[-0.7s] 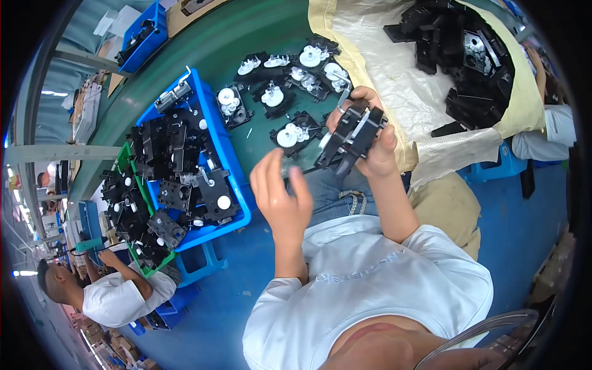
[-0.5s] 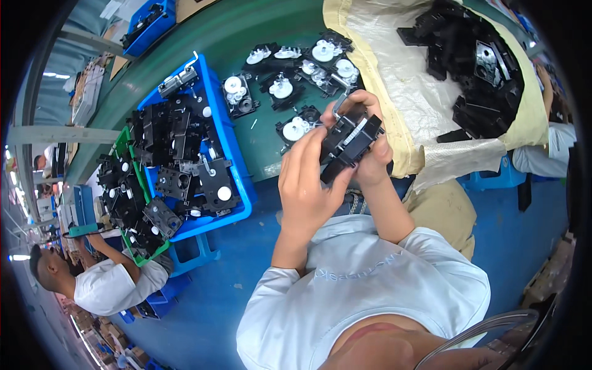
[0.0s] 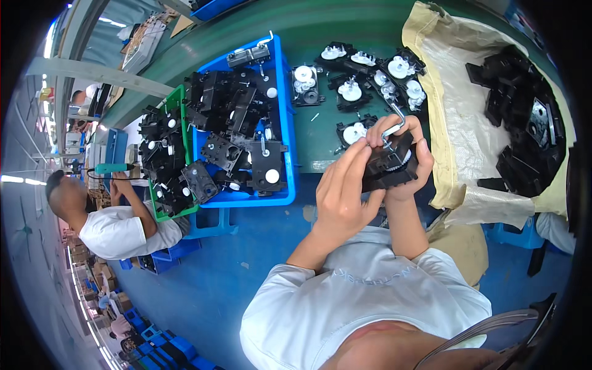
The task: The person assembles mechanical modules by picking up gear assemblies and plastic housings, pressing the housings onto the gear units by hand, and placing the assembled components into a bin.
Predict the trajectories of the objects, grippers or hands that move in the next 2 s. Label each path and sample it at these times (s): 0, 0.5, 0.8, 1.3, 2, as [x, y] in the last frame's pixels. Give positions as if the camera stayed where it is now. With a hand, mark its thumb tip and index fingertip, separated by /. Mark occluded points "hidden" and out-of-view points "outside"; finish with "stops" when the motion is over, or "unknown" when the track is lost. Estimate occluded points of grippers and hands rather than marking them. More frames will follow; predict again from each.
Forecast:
black plastic gear module with metal crank: [389, 162] [387, 159] [334, 174] [131, 213] [161, 197]
left hand: [378, 185]/[370, 150] [365, 179]/[362, 151] [321, 195]/[311, 172] [131, 217]/[130, 223] [144, 194]/[150, 205]
right hand: [424, 146]/[394, 126] [416, 137]/[394, 133] [361, 149]/[338, 148] [258, 185]/[248, 183] [391, 171]/[385, 168]

